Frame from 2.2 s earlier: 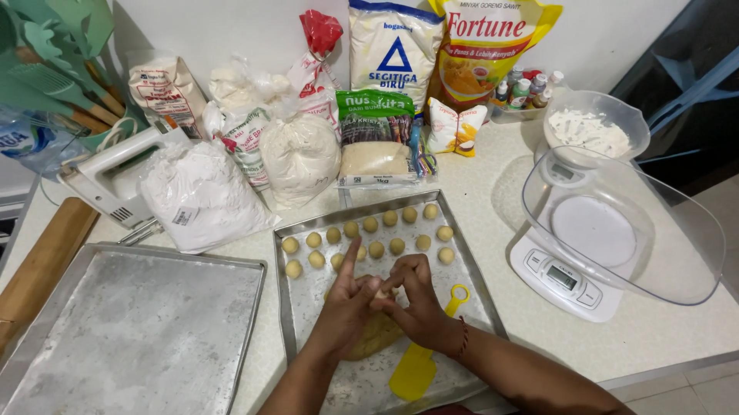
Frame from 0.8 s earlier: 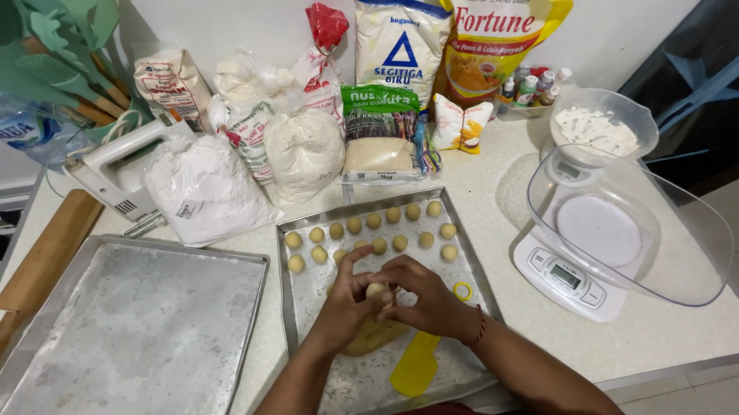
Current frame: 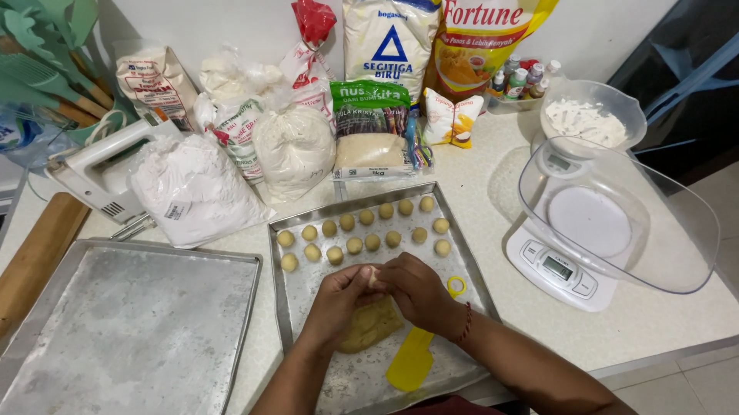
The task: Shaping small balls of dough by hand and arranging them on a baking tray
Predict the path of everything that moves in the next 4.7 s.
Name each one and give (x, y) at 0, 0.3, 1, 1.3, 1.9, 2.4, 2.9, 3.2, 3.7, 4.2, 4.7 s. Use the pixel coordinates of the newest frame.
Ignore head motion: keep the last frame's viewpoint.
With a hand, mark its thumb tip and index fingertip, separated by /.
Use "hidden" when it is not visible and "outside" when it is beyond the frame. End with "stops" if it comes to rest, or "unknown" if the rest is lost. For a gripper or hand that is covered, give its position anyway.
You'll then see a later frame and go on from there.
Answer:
small dough ball: (374, 278) (369, 276) hidden hidden (371, 245) (366, 242) (362, 240) (363, 243) (363, 246) (358, 249) (353, 256)
left hand: (370, 270)/(386, 271) (374, 275)/(386, 281) (383, 296)/(382, 313) (392, 291)/(387, 306) (365, 236)/(374, 242) (365, 251)/(367, 216) (365, 243)/(363, 228) (364, 246)/(359, 233) (365, 248)/(365, 234) (365, 249)/(367, 233) (369, 258)/(365, 244)
right hand: (387, 279)/(373, 271) (376, 287)/(388, 270) (374, 293)/(384, 273) (376, 279)/(379, 273) (375, 226)/(373, 227) (366, 234)/(371, 238) (370, 240)/(372, 231) (365, 254)/(363, 233) (368, 250)/(369, 239) (367, 249)/(363, 245) (364, 257)/(358, 252)

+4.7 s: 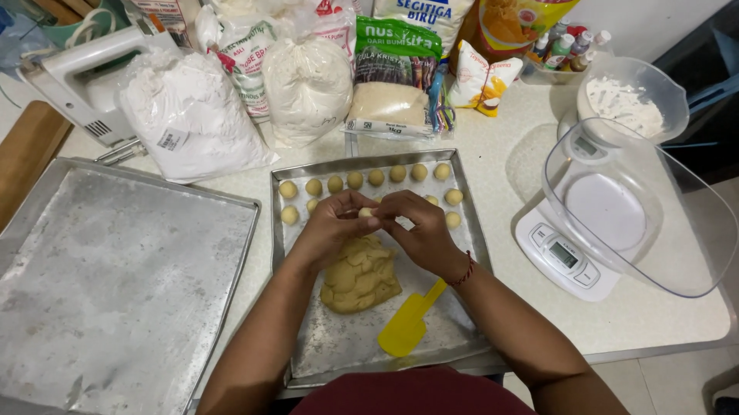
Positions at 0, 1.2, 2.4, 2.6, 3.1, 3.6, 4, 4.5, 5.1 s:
left hand: (382, 219)/(378, 204) (381, 221)/(365, 187) (366, 211)/(368, 196) (382, 222)/(374, 197) (339, 160)/(403, 162) (350, 230)/(361, 158) (341, 168)/(406, 162) (326, 221)/(347, 163) (334, 226)/(338, 177)
right hand: (378, 217)/(373, 212) (384, 221)/(380, 217) (384, 238)/(387, 212) (368, 240)/(366, 205) (395, 206)/(386, 197) (354, 228)/(350, 171) (358, 230)/(353, 172) (354, 214)/(348, 162) (359, 212)/(353, 162)

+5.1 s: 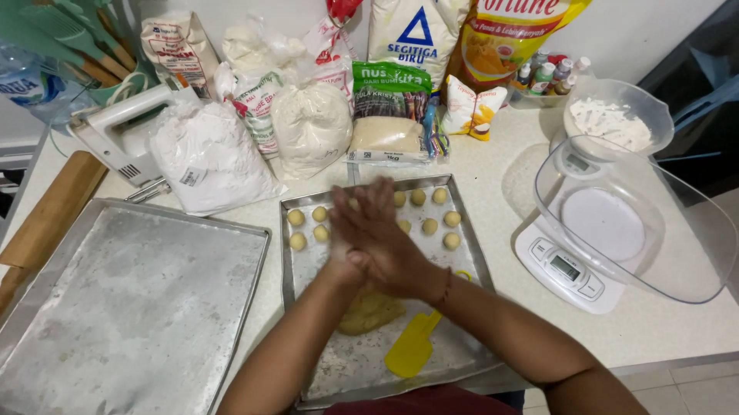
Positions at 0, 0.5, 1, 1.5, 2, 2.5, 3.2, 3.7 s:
small dough ball: hidden hidden (362, 238) (366, 241) (431, 243) (428, 244) (428, 244) (432, 256)
left hand: (337, 243)/(341, 199) (367, 213)/(400, 192) (324, 199)/(383, 185) (325, 198)/(379, 182) (389, 277)/(385, 243) (397, 302)/(385, 258) (393, 322)/(384, 260) (392, 310)/(382, 243)
right hand: (361, 230)/(353, 185) (356, 248)/(338, 199) (369, 246)/(360, 220) (364, 248)/(360, 205) (436, 253)/(424, 230) (452, 235)/(445, 229) (451, 258)/(446, 238) (433, 269)/(430, 255)

